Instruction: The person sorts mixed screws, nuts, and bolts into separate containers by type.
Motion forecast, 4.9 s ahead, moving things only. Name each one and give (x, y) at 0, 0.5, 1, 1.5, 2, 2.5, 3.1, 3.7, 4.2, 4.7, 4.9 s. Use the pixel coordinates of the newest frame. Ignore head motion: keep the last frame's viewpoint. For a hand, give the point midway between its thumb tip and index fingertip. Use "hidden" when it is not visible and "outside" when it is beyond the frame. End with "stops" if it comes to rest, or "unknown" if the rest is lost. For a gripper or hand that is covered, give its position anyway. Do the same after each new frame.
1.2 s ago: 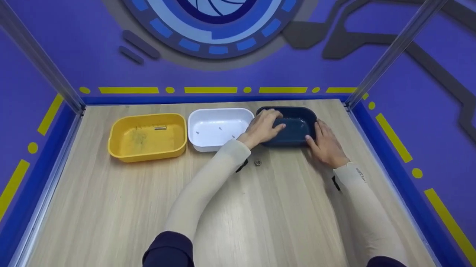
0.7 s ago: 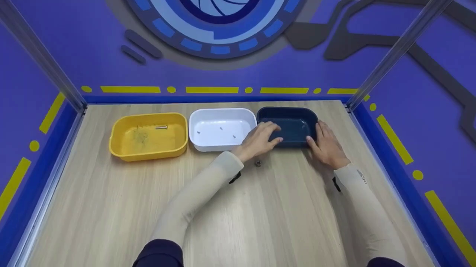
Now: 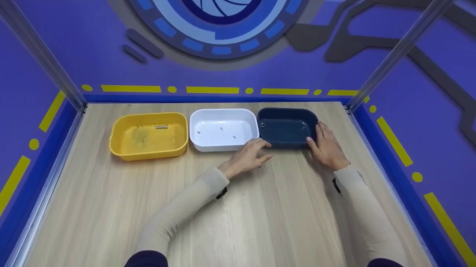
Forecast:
silver hex nut: (258, 163) (258, 163) (258, 163) (258, 164) (262, 161) (271, 146) (282, 132) (291, 124) (289, 117) (284, 116) (296, 133)
left hand: (273, 154) (267, 164) (263, 167) (262, 166) (265, 165) (274, 150) (285, 136) (296, 127) (293, 121) (288, 120) (287, 121)

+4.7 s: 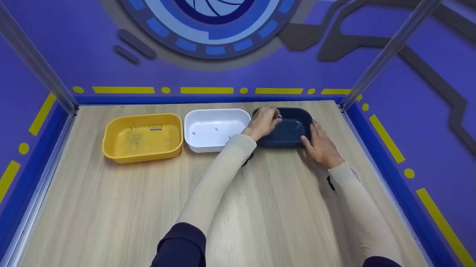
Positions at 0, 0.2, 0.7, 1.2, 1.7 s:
silver hex nut: (279, 116) (292, 133) stops
left hand: (283, 119) (281, 120) (279, 119) (277, 120) (264, 119)

